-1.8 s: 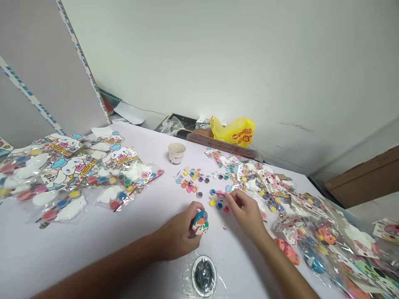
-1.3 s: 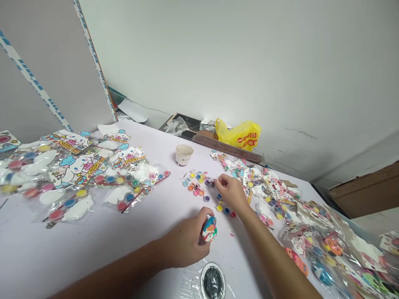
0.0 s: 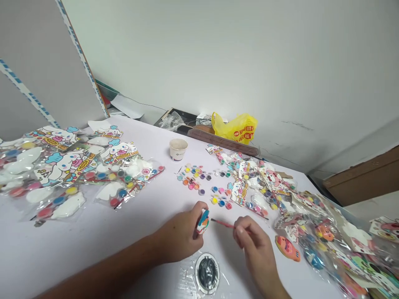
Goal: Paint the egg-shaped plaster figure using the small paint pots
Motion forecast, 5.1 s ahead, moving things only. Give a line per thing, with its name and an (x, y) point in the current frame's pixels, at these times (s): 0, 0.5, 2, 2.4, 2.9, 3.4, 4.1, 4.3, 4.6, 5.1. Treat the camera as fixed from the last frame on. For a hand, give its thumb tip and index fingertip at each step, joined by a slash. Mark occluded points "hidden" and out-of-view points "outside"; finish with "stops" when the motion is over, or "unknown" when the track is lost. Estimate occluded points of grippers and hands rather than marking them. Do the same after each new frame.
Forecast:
thin red paintbrush: (229, 226) (223, 237) (222, 240) (220, 241) (222, 241) (220, 242) (234, 223) (228, 202) (218, 174) (210, 176)
right hand: (236, 224)/(237, 240) (228, 238)/(235, 254) (225, 240)/(234, 259) (226, 241)/(235, 260) (226, 240)/(236, 258) (225, 241)/(235, 260) (237, 225)/(241, 241) (229, 201)/(237, 215) (220, 173)/(227, 182) (212, 173)/(218, 182)

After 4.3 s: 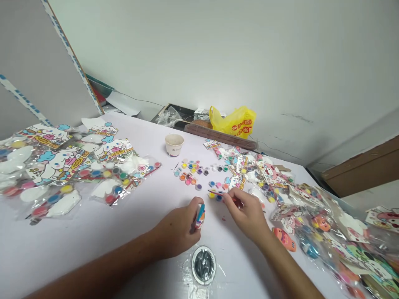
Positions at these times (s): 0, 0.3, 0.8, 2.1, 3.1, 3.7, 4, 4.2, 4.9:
thin red paintbrush: (223, 196) (213, 169) (206, 172) (224, 237) (221, 231) (225, 230) (224, 230) (224, 230) (220, 232)
right hand: (224, 195)/(232, 209) (215, 168)/(222, 177) (208, 168)/(214, 177) (232, 236)/(238, 252) (226, 231)/(233, 247) (227, 230)/(234, 247) (228, 230)/(234, 247) (226, 230)/(232, 247) (224, 233)/(232, 250)

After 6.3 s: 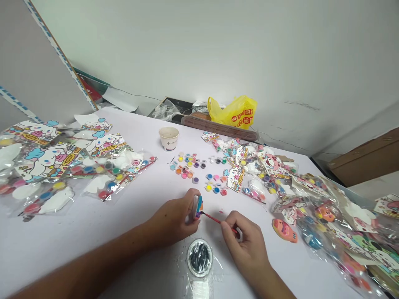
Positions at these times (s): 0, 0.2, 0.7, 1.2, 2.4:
egg-shaped painted plaster figure: (197, 207) (197, 207) (197, 208) (192, 205) (195, 216)
thin red paintbrush: (219, 222) (219, 222) (218, 220) (221, 214) (226, 208)
left hand: (195, 221)/(199, 203) (195, 221)/(199, 203) (194, 221)/(200, 202) (193, 220)/(195, 199) (190, 231)/(197, 210)
right hand: (222, 224)/(229, 240) (221, 223)/(229, 240) (220, 222)/(228, 239) (226, 213)/(233, 230) (234, 205)/(235, 220)

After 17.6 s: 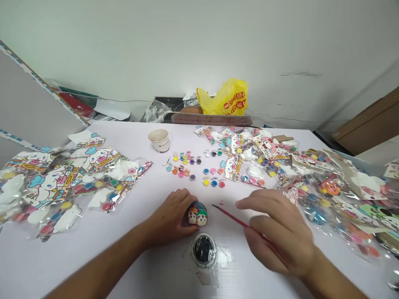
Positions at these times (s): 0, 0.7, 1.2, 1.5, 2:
thin red paintbrush: (243, 225) (216, 207) (219, 204) (214, 209) (216, 203)
right hand: (241, 224)/(253, 238) (219, 205)/(231, 217) (218, 203)/(228, 217) (217, 205)/(228, 217) (218, 204)/(226, 215)

